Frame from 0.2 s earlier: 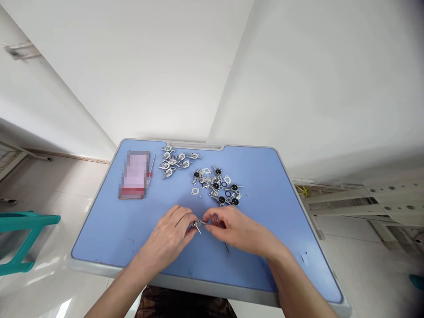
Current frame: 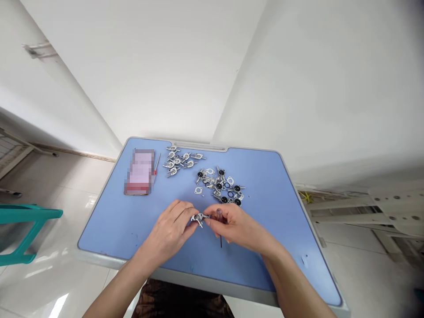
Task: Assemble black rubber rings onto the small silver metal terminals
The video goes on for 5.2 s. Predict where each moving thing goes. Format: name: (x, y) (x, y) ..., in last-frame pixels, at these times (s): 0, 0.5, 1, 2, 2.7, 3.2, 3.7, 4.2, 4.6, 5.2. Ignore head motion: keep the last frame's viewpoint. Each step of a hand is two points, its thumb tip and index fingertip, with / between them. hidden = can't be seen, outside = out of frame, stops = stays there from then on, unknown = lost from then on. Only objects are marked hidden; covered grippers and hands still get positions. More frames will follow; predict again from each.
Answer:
small screwdriver with clear and red handle: (220, 222) (217, 221) (218, 222) (219, 221) (218, 219) (239, 202) (233, 202) (227, 202) (223, 202) (214, 211)
right hand: (204, 218)/(205, 227) (201, 215)/(201, 218) (201, 215)/(203, 219) (203, 216)/(203, 221) (202, 217)/(200, 221) (223, 192)/(223, 199) (221, 190)/(216, 198) (206, 195)/(203, 196) (213, 201)/(211, 202) (206, 217)/(209, 222)

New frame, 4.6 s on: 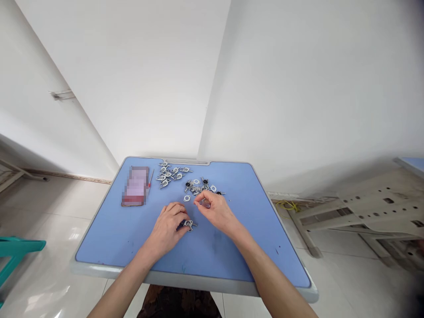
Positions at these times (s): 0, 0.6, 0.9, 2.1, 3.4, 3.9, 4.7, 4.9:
small screwdriver with clear and red handle: (206, 204) (199, 213) (198, 214) (198, 214) (206, 206) (212, 205) (204, 209) (202, 210)
right hand: (199, 203)/(197, 205) (194, 218)/(196, 223) (193, 219)/(193, 223) (190, 221)/(191, 222) (197, 210)/(199, 213) (209, 208)/(207, 211) (205, 209)/(202, 212) (199, 210)/(198, 214)

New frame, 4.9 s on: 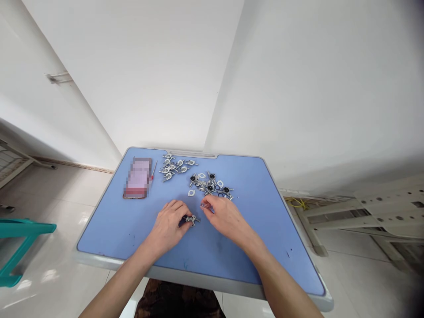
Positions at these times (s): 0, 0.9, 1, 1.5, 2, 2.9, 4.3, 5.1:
small screwdriver with clear and red handle: (208, 206) (202, 210) (202, 209) (202, 208) (203, 209) (203, 210) (207, 209) (217, 207)
right hand: (205, 206)/(203, 210) (195, 213)/(201, 219) (194, 213)/(201, 219) (193, 213)/(201, 217) (195, 212)/(200, 219) (195, 214)/(198, 217) (202, 216)/(201, 219) (210, 191)/(206, 201)

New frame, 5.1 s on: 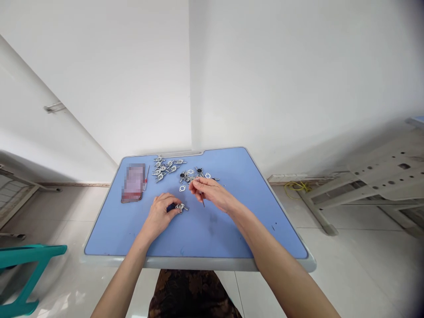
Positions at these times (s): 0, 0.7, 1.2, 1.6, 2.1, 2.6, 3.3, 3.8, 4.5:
small screwdriver with clear and red handle: (200, 194) (189, 196) (188, 200) (187, 199) (185, 194) stops
right hand: (192, 181)/(190, 191) (185, 189)/(184, 194) (183, 193)/(182, 198) (184, 193)/(182, 197) (179, 195)/(177, 190) (182, 192)/(177, 187) (184, 191)/(177, 186) (186, 192)/(175, 187) (181, 196)/(177, 192)

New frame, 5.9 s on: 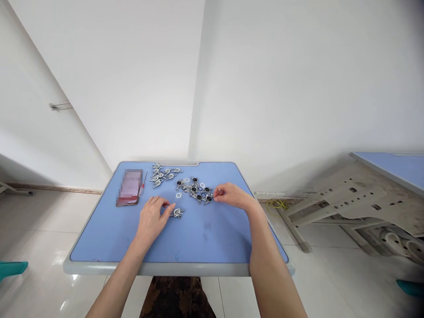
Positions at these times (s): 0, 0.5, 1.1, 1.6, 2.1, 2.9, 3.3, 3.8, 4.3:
small silver metal terminal: (178, 213) (178, 213) (178, 215) (179, 215) (182, 216) (183, 218) (182, 216) (184, 219) (185, 220)
small screwdriver with clear and red handle: (219, 192) (211, 196) (214, 195) (207, 193) (198, 198) (200, 198) (200, 201) (203, 202) (198, 208)
left hand: (173, 204)/(170, 208) (160, 213)/(171, 204) (166, 219)/(175, 216) (173, 220)/(186, 206) (179, 219)/(186, 207) (182, 219)/(183, 215) (186, 221)/(183, 213) (182, 219)/(185, 219) (181, 219)/(185, 219)
right hand: (217, 200)/(215, 200) (211, 202)/(209, 203) (215, 202)/(212, 203) (203, 198)/(202, 200) (190, 202)/(190, 205) (194, 200)/(194, 204) (194, 203)/(192, 208) (194, 203)/(193, 208) (192, 209)/(191, 214)

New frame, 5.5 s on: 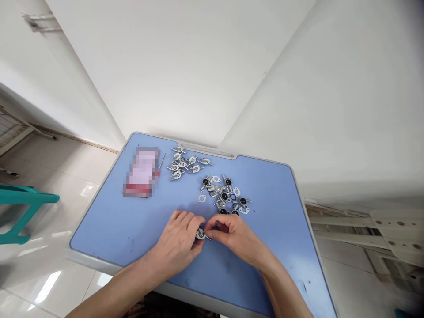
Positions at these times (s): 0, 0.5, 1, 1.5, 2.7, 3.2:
small screwdriver with clear and red handle: (222, 227) (226, 232) (220, 234) (236, 237) (213, 230) (213, 230)
left hand: (199, 235)/(205, 226) (201, 234)/(203, 235) stops
right hand: (208, 231)/(206, 235) (212, 235)/(213, 237) (214, 236)/(215, 242) (233, 215)/(222, 228) (213, 226)/(201, 215) (212, 224)/(201, 216)

